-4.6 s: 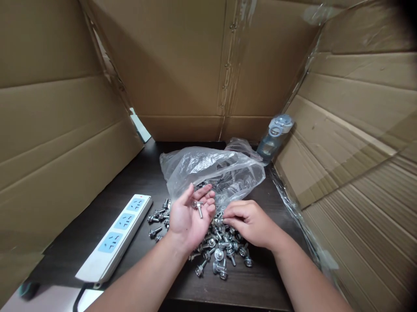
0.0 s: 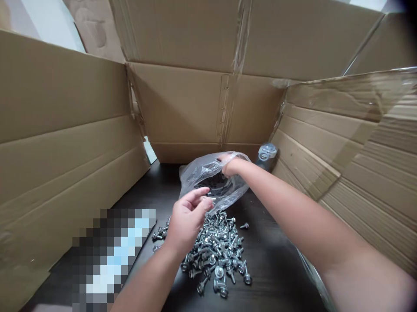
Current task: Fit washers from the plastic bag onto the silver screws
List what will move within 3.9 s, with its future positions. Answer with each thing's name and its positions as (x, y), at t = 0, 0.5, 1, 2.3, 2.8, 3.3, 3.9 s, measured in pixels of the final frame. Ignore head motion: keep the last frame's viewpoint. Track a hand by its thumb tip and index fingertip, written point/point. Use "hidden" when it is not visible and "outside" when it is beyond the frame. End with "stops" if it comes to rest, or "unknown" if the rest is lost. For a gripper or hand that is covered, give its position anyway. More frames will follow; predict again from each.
silver screw: (210, 198) (214, 207) (213, 208) (202, 211) (202, 211) (206, 208) (218, 211)
left hand: (213, 198)/(209, 190) (216, 213)/(216, 207) (217, 212)/(216, 206) (199, 213)/(206, 219) (199, 213)/(207, 213) (205, 210)/(209, 207) (221, 215)/(220, 207)
right hand: (229, 176)/(218, 167) (218, 203)/(222, 194) (219, 211)/(219, 197) unknown

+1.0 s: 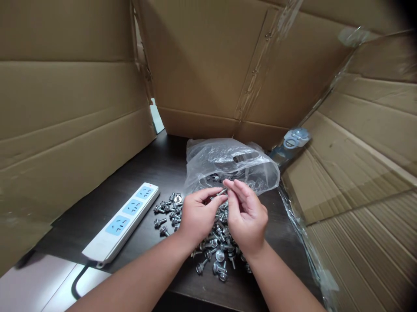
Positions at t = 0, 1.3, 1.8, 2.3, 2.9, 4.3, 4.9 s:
silver screw: (222, 192) (212, 196) (212, 195) (217, 192) (228, 197) (231, 203) (232, 202)
left hand: (227, 197)/(225, 190) (209, 198)/(216, 206) (209, 198)/(218, 199) (215, 195)/(220, 191) (232, 201)/(233, 192) (232, 210)/(234, 204) (233, 206)/(232, 201)

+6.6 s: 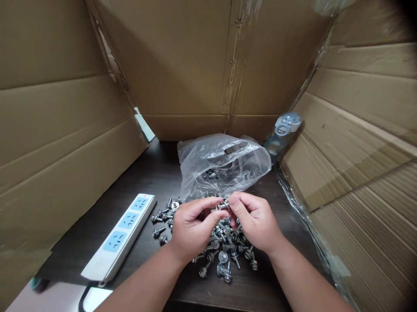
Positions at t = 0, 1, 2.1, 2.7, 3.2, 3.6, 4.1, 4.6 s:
right hand: (230, 200)/(230, 217) (233, 197)/(234, 218) (234, 196)/(231, 216) (233, 199)/(226, 208) (233, 197)/(227, 206) (232, 195)/(227, 219) (228, 204)/(226, 218) (227, 208)/(226, 215)

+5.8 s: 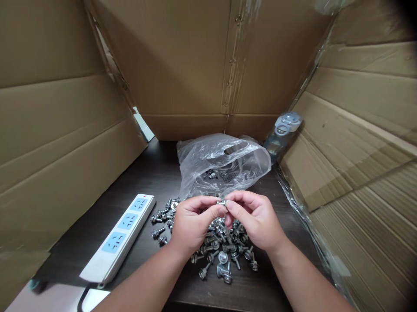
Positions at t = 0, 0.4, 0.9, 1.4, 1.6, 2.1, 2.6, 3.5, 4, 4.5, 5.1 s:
right hand: (227, 204)/(224, 206) (229, 200)/(226, 203) (228, 200)/(225, 212) (226, 201)/(228, 216) (230, 202)/(225, 201) (229, 205)/(226, 205) (229, 208)/(226, 202) (230, 204)/(226, 200) (230, 200)/(225, 203) (228, 198)/(225, 205) (225, 200)/(225, 208)

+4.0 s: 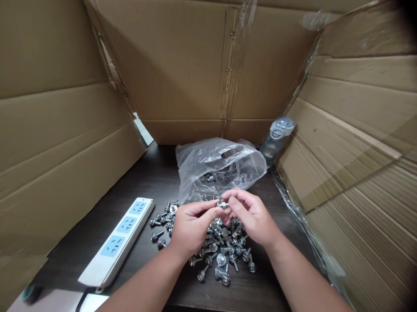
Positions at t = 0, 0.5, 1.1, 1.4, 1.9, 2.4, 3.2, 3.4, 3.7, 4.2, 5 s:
right hand: (227, 202)/(222, 205) (225, 200)/(223, 207) (222, 202)/(222, 210) (222, 206)/(220, 209) (224, 208)/(223, 209) (224, 210)/(222, 207) (227, 197)/(225, 216) (225, 207)/(222, 206) (224, 201)/(225, 218) (223, 201)/(224, 217) (224, 210)/(223, 211)

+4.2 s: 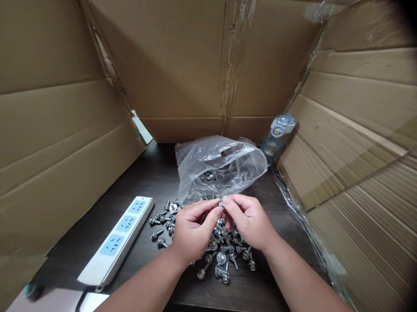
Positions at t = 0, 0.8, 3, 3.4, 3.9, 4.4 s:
clear plastic bag with handle cutout: (218, 165) (218, 165) (208, 167) (192, 180) (194, 187) (194, 159)
left hand: (221, 210)/(222, 202) (221, 211)/(226, 203) (162, 113)/(164, 115) (219, 133)/(214, 134) (223, 153)/(216, 153) (217, 113)/(210, 115)
right hand: (223, 199)/(224, 216) (224, 209)/(223, 209) (248, 140)/(238, 133) (232, 172)/(221, 165) (225, 191)/(214, 188) (234, 181)/(226, 172)

